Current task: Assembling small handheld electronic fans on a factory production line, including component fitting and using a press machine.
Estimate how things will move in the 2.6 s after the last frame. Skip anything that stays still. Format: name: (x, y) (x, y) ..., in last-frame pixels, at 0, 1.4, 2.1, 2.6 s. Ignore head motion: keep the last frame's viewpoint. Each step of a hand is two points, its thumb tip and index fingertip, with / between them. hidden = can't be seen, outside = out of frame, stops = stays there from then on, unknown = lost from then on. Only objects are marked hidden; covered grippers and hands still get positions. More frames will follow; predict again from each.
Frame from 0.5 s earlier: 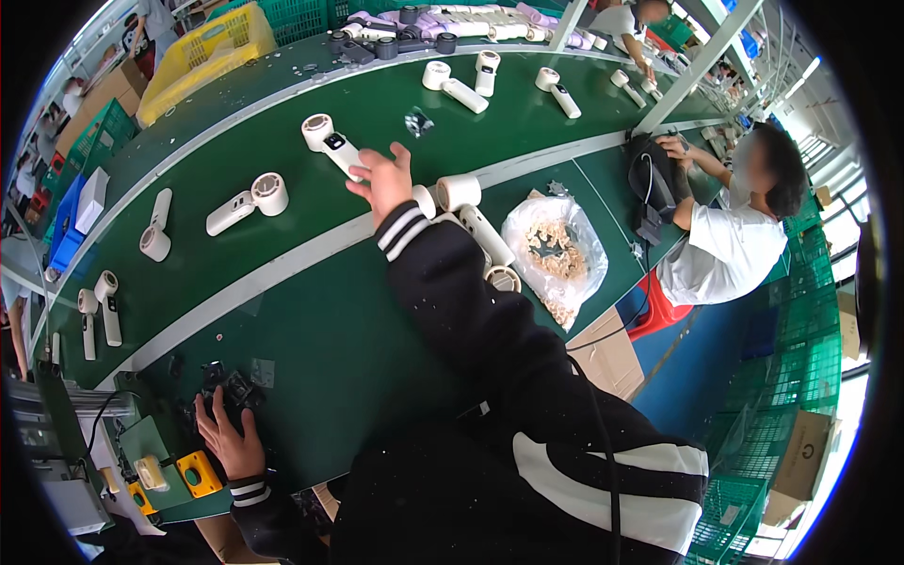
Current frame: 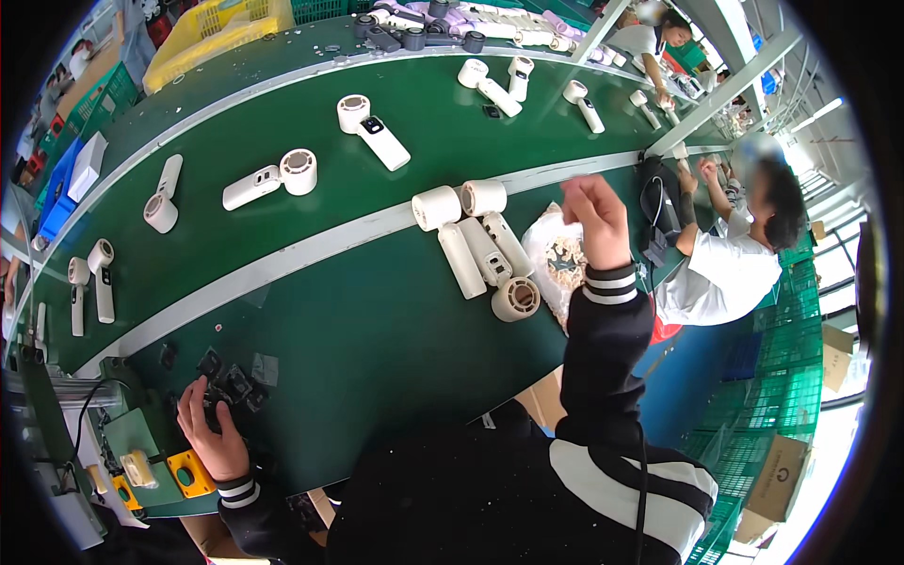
small black plastic panel: (492, 112) (522, 136) (530, 133) (530, 133)
small black plastic panel: hidden (317, 373) (322, 380) (293, 366)
left hand: (216, 409)/(200, 380) (333, 375)/(315, 342) (330, 381)/(315, 375) (298, 371)/(292, 360)
right hand: (570, 195)/(563, 189) (512, 146)/(513, 135) (553, 264)/(565, 259) (546, 252)/(553, 247)

